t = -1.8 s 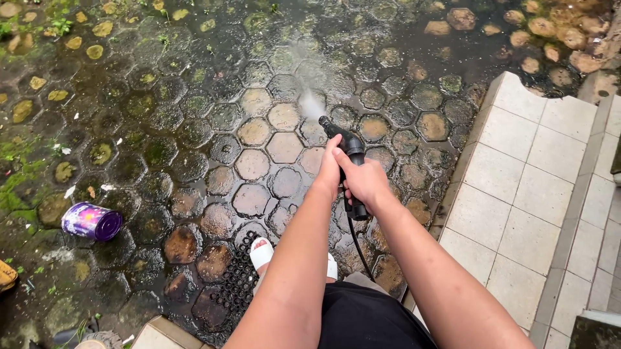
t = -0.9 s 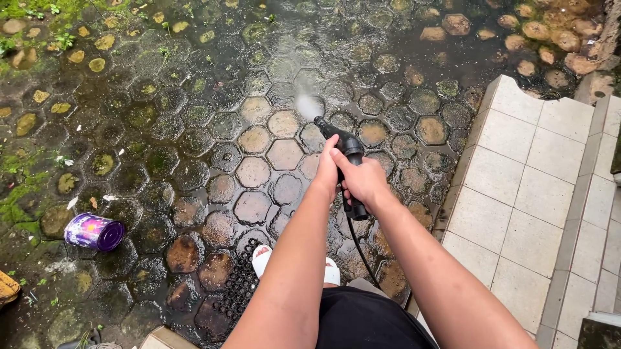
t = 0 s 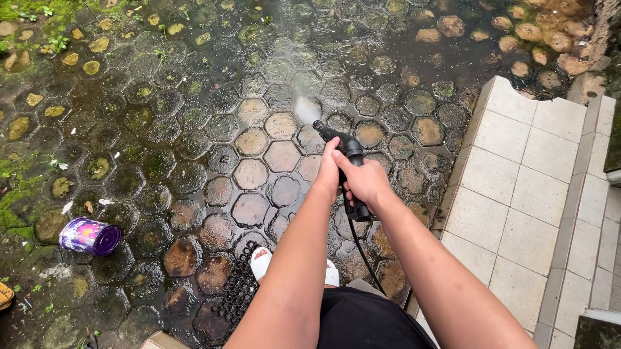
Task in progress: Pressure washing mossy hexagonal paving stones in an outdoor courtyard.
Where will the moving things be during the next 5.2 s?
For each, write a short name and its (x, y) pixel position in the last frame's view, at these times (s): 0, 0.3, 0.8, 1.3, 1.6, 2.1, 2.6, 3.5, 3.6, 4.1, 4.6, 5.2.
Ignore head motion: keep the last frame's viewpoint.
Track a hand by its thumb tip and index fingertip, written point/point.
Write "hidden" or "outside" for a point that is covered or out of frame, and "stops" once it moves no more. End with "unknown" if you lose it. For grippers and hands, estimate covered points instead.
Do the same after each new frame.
black pressure washer spray gun: (350, 148) (350, 148) (355, 151) (361, 153) (360, 152) (359, 152) (362, 153) (362, 148) (363, 148) (357, 149) (352, 159) (352, 168)
left hand: (336, 139)/(353, 157) (335, 138)/(352, 154) (342, 142)/(356, 162) (347, 142)/(361, 161) (346, 143)/(361, 158) (344, 140)/(360, 160) (347, 142)/(362, 157) (348, 137)/(362, 151) (346, 139)/(358, 148) (345, 138)/(358, 155) (341, 149)/(354, 165) (342, 154)/(354, 173)
right hand: (333, 154)/(347, 179) (334, 153)/(347, 179) (339, 156)/(351, 181) (346, 156)/(356, 182) (344, 157)/(357, 182) (344, 154)/(355, 180) (346, 154)/(357, 181) (346, 150)/(358, 177) (346, 150)/(357, 176) (338, 148)/(348, 175) (331, 156)/(341, 182) (331, 163)/(340, 194)

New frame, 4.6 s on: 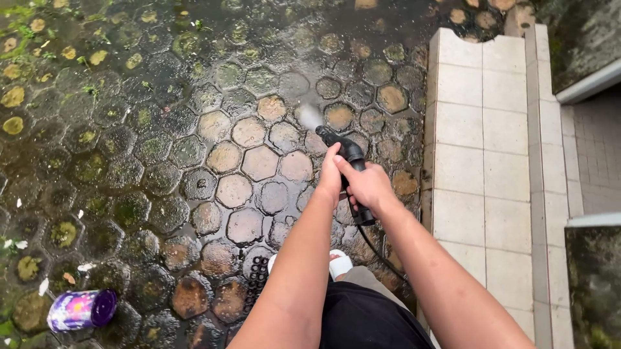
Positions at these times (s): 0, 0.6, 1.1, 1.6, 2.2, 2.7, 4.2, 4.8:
black pressure washer spray gun: (352, 154) (354, 163) (371, 164) (392, 167) (390, 166) (386, 169) (419, 170) (419, 175)
left hand: (335, 146)/(350, 157) (338, 151)/(353, 166) (350, 152)/(369, 165) (371, 151)/(389, 169) (368, 151)/(385, 163) (366, 154)/(383, 169) (401, 153)/(416, 173) (399, 159)/(413, 177)
right hand: (336, 159)/(351, 181) (339, 166)/(354, 193) (363, 169)/(374, 193) (384, 173)/(394, 198) (381, 174)/(393, 197) (378, 176)/(388, 200) (413, 175)/(416, 203) (411, 179)/(419, 206)

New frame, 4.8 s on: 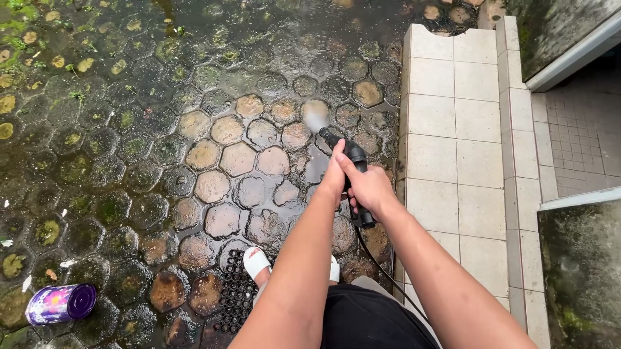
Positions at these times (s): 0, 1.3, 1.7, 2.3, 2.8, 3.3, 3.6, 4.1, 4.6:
black pressure washer spray gun: (355, 155) (375, 162) (382, 164) (383, 166) (385, 166) (385, 163) (381, 165) (380, 168) (380, 173)
left hand: (340, 141)/(358, 160) (361, 148)/(377, 168) (369, 150)/(385, 173) (369, 153)/(385, 175) (372, 152)/(387, 173) (372, 148)/(386, 173) (367, 149)/(384, 169) (369, 152)/(382, 182) (367, 159)/(381, 185)
right hand: (339, 157)/(351, 184) (360, 161)/(367, 188) (367, 163)/(373, 191) (368, 166)/(374, 193) (370, 164)/(376, 193) (370, 162)/(375, 189) (366, 164)/(373, 192) (365, 167)/(374, 197) (365, 170)/(374, 199)

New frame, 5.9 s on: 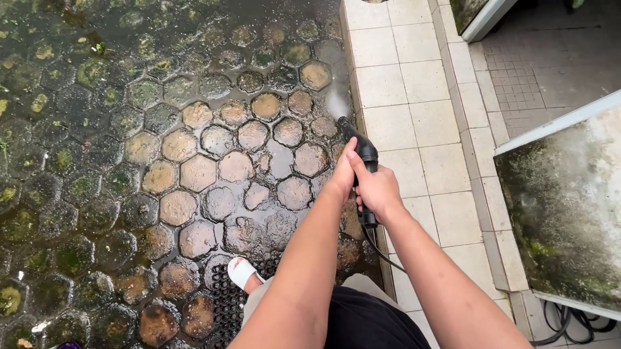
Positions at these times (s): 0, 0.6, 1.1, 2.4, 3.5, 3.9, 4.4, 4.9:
black pressure washer spray gun: (367, 153) (370, 152) (373, 153) (378, 151) (378, 150) (372, 166) (368, 187) (354, 206)
left hand: (353, 139)/(368, 160) (355, 137)/(370, 158) (360, 138)/(369, 167) (365, 136)/(375, 162) (365, 134)/(379, 151) (360, 150)/(372, 179) (357, 169)/(374, 191) (343, 188)/(363, 215)
right hand: (351, 153)/(357, 182) (354, 152)/(359, 181) (358, 152)/(364, 182) (363, 150)/(368, 179) (361, 149)/(368, 177) (355, 164)/(363, 196) (348, 188)/(359, 222) (331, 211)/(353, 238)

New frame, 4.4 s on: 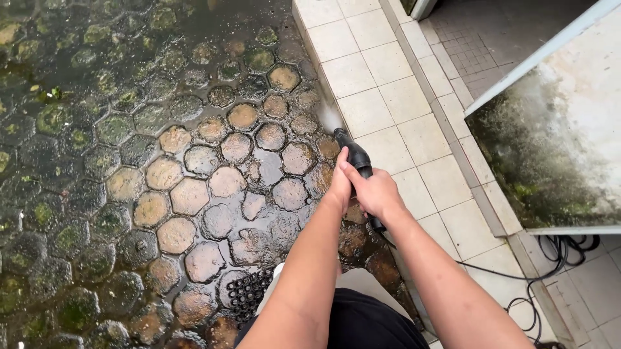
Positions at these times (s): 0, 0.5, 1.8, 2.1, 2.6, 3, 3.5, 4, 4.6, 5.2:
black pressure washer spray gun: (359, 161) (350, 182) (350, 185) (361, 177) (363, 163) (361, 133) (369, 125) (376, 122) (338, 125) (331, 135)
left hand: (344, 148)/(365, 165) (335, 169)/(360, 190) (335, 167)/(357, 187) (346, 160)/(366, 180) (348, 144)/(368, 162) (344, 113)/(365, 130) (351, 104)/(369, 124) (361, 99)/(382, 121) (320, 109)/(342, 138) (313, 119)/(337, 139)
right hand: (342, 164)/(358, 194) (331, 188)/(356, 211) (331, 193)/(355, 215) (344, 184)/(358, 213) (349, 173)/(359, 204) (346, 144)/(360, 174) (353, 132)/(363, 167) (363, 127)/(373, 162) (323, 131)/(341, 163) (316, 137)/(335, 169)

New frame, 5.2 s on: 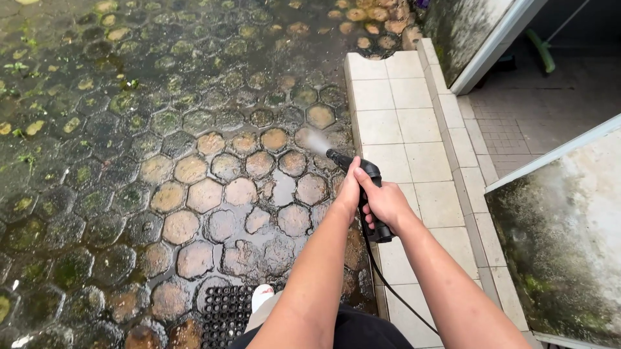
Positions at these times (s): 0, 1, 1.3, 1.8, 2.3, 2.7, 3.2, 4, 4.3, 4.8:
black pressure washer spray gun: (369, 174) (345, 162) (341, 162) (282, 179) (248, 236) (238, 268) (230, 280) (201, 323) (194, 337) outside
left hand: (356, 158)/(372, 180) (331, 147)/(350, 168) (326, 149)/(346, 165) (264, 173)/(290, 185) (229, 237)/(259, 233) (220, 271)/(254, 262) (214, 282)/(245, 267) (185, 326)/(215, 304) (177, 338)/(209, 313) outside/(200, 337)
right hand: (357, 169)/(366, 202) (330, 160)/(344, 191) (327, 159)/(341, 189) (267, 182)/(293, 204) (235, 249)/(274, 257) (224, 285)/(266, 288) (213, 303)/(253, 304) outside/(229, 342) outside outside

